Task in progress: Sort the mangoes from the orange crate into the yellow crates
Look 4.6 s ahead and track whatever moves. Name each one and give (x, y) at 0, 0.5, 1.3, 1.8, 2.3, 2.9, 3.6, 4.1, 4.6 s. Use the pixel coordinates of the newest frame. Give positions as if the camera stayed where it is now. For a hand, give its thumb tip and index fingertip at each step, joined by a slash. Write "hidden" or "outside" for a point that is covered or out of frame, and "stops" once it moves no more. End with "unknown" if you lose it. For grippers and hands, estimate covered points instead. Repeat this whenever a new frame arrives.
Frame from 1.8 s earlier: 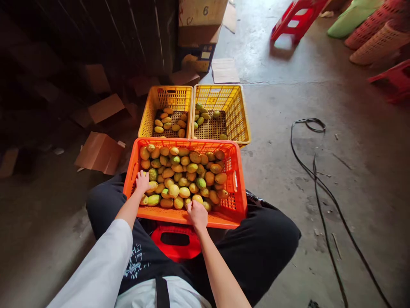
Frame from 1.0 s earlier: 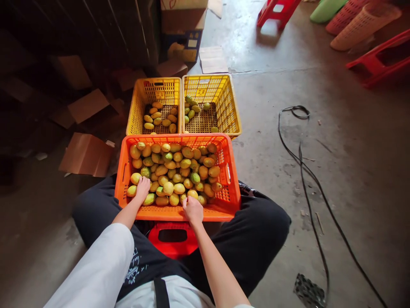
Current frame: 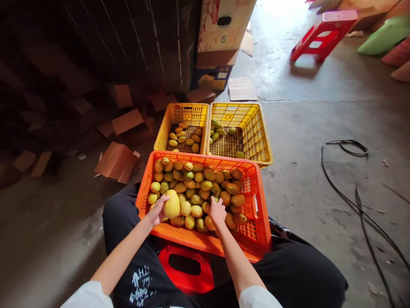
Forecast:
large yellow mango: (171, 204) (176, 201) (184, 202) (178, 203) stops
green mango: (216, 200) (211, 197) (215, 214) (217, 212) (216, 215) (217, 216) (214, 219) (217, 218) (216, 216)
left hand: (173, 195)/(172, 194) (179, 192)/(176, 193) (182, 191)/(187, 192) (180, 191)/(184, 193) (176, 191)/(183, 192) (181, 195)/(179, 195) (174, 191)/(182, 192) (183, 196)/(179, 195) (180, 190)/(181, 193)
right hand: (210, 204)/(210, 197) (209, 197)/(211, 192) (212, 206)/(215, 202) (218, 201)/(216, 202) (218, 204)/(212, 201) (210, 208)/(217, 203) (210, 208)/(212, 207) (209, 207)/(216, 207) (212, 204)/(215, 205)

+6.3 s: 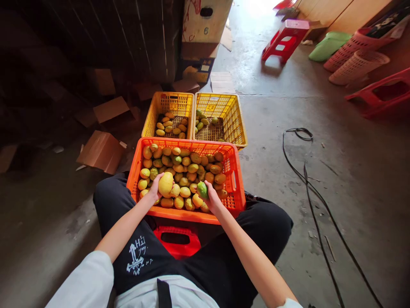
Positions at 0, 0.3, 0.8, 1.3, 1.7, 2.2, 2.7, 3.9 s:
right hand: (202, 179)/(201, 183) (198, 179)/(202, 183) (201, 183)/(200, 185) (200, 180)/(200, 184) (194, 184)/(198, 184) (196, 182)/(201, 186) (195, 183)/(198, 185) (198, 184)/(195, 184)

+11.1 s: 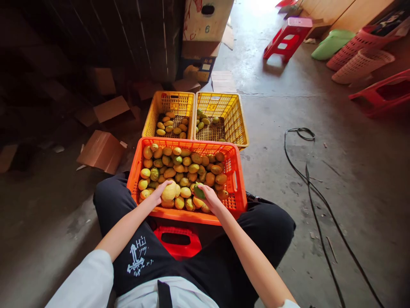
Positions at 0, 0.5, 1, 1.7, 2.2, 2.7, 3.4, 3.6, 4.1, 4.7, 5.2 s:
right hand: (195, 185)/(198, 186) (201, 183)/(198, 186) (195, 184)/(200, 185) (204, 182)/(204, 185) (198, 181)/(199, 186) stops

